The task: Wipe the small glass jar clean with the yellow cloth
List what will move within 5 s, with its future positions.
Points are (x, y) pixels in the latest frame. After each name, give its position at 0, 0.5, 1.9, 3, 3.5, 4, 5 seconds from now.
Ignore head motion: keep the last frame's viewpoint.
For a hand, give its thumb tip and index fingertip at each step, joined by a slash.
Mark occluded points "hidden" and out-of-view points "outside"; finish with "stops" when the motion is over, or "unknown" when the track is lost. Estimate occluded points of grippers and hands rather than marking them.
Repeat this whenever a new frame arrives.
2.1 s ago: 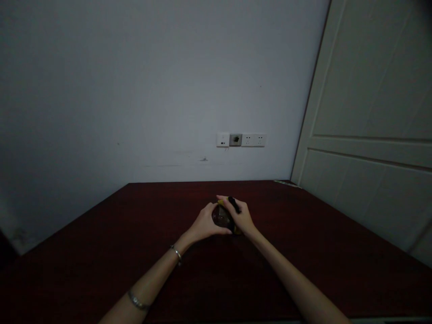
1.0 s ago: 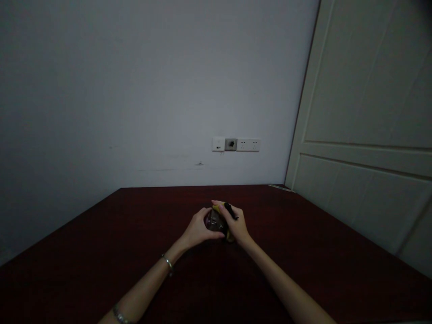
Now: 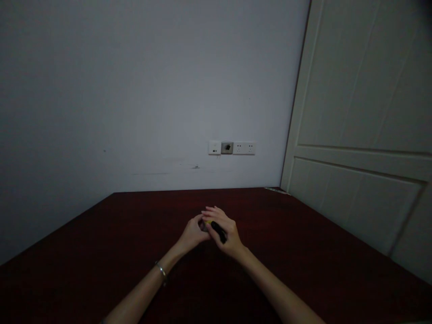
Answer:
small glass jar: (205, 226) (208, 224) (205, 226) (206, 218) (208, 218) stops
yellow cloth with black trim: (217, 229) (224, 221) (219, 231) (221, 222) (220, 220) (224, 224) (225, 222)
left hand: (216, 233)/(214, 220) (219, 235)/(215, 218) (219, 235)/(216, 217) (215, 227)/(215, 219) (208, 220)/(213, 226) unknown
right hand: (210, 226)/(203, 219) (214, 218)/(207, 212) (211, 228)/(203, 221) (214, 221)/(211, 201) (208, 230)/(212, 200) (214, 214)/(216, 202) (215, 219)/(213, 207)

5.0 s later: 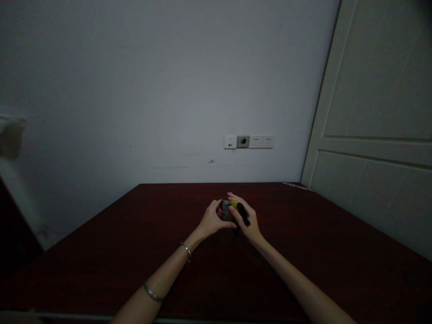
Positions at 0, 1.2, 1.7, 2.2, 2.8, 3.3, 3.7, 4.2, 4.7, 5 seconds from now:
yellow cloth with black trim: (241, 212) (239, 217) (234, 222) (235, 222) (240, 216) (242, 211) (245, 209) (243, 206) (231, 211) (230, 210)
left hand: (237, 227)/(228, 204) (236, 233)/(232, 206) (233, 223)/(230, 210) (235, 224)/(233, 214) (234, 220)/(232, 209) (226, 212)/(232, 210) (214, 202)/(228, 207) (216, 196)/(231, 211) (215, 200)/(226, 217) (215, 199)/(223, 218)
right hand: (232, 209)/(229, 198) (230, 213)/(224, 205) (226, 218)/(220, 212) (227, 219)/(221, 215) (235, 211)/(228, 203) (242, 200)/(235, 195) (249, 192)/(243, 188) (248, 192)/(243, 190) (227, 214)/(221, 203) (223, 213)/(218, 202)

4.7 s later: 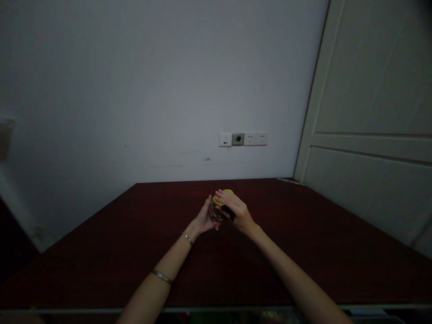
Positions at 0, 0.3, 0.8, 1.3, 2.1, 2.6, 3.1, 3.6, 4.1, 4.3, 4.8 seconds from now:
small glass jar: (217, 210) (216, 209) (215, 209) (215, 206) (216, 209) (215, 205) (218, 203) (220, 203) (223, 203) (223, 206) (224, 212)
left hand: (211, 196)/(221, 212) (210, 195)/(219, 212) (210, 194)/(222, 204) (208, 192)/(217, 206) (209, 194)/(223, 209) (208, 195)/(221, 205) (212, 194)/(224, 203) unknown
right hand: (222, 209)/(216, 198) (218, 208)/(213, 198) (221, 207)/(211, 198) (217, 203)/(210, 195) (223, 207)/(218, 198) (231, 218)/(219, 208) (222, 224)/(209, 216) (222, 225)/(210, 216) (222, 229)/(214, 223) (224, 226)/(213, 219) (232, 207)/(225, 199)

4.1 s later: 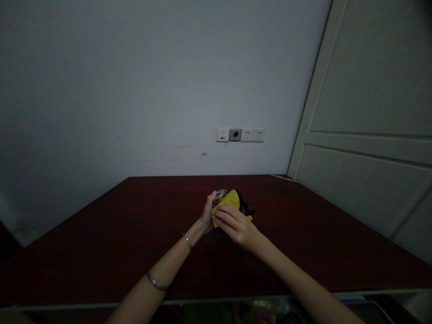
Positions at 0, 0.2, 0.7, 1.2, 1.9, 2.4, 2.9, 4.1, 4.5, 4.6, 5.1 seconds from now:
small glass jar: (221, 199) (221, 202) (222, 208) (216, 203) (218, 208) (220, 211) (225, 205) (218, 202) (216, 201) (217, 199) (218, 203)
yellow cloth with black trim: (231, 204) (231, 202) (233, 204) (233, 209) (228, 201) (229, 197) (235, 191) (227, 197) (227, 198) (227, 199) (233, 198)
right hand: (220, 226)/(213, 220) (222, 223)/(211, 215) (231, 204)/(224, 196) (232, 212)/(226, 202) (219, 220)/(207, 213) (220, 216)/(213, 201) (234, 196)/(226, 187) (223, 212)/(210, 204) (221, 216)/(208, 206) (222, 218)/(208, 209) (225, 215)/(215, 204)

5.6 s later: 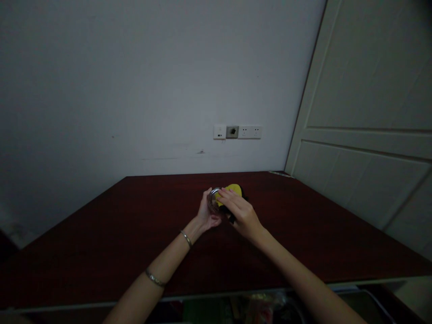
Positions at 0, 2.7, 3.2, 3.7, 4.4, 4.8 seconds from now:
yellow cloth with black trim: (231, 195) (222, 196) (226, 197) (228, 197) (229, 196) (225, 193)
left hand: (211, 189)/(221, 203) (206, 188)/(216, 195) (205, 189)/(216, 197) (206, 189)/(217, 198) (208, 188)/(218, 198) (209, 191)/(219, 203)
right hand: (226, 210)/(216, 198) (218, 212)/(205, 199) (221, 210)/(210, 198) (224, 209)/(212, 198) (226, 209)/(213, 197) (223, 209)/(208, 197)

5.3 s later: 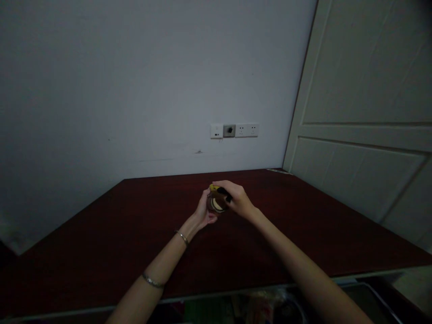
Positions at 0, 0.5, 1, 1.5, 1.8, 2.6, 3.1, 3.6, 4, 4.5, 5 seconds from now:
small glass jar: (217, 202) (212, 197) (211, 195) (215, 194) (218, 201) (223, 198) (230, 199) stops
yellow cloth with black trim: (221, 192) (227, 196) (227, 197) (224, 195) (225, 192) (237, 199) (241, 198) (241, 194) (236, 192) (236, 195) (236, 196)
left hand: (209, 188)/(217, 203) (204, 186)/(219, 199) (204, 187)/(215, 196) (209, 187)/(223, 197) (211, 186)/(223, 197) (233, 208)/(224, 190) (234, 214)/(227, 181) (235, 215)/(223, 181) (236, 211)/(218, 182) (236, 211)/(217, 181) (237, 212)/(226, 192)
right hand: (221, 195)/(212, 187) (226, 195)/(221, 186) (229, 207)/(220, 196) (221, 212)/(208, 204) (223, 199)/(215, 189) (234, 185)/(232, 182) (239, 181)/(235, 179) (232, 178)/(228, 183) (235, 179)/(230, 181) (233, 182)/(230, 182) (228, 182)/(224, 187)

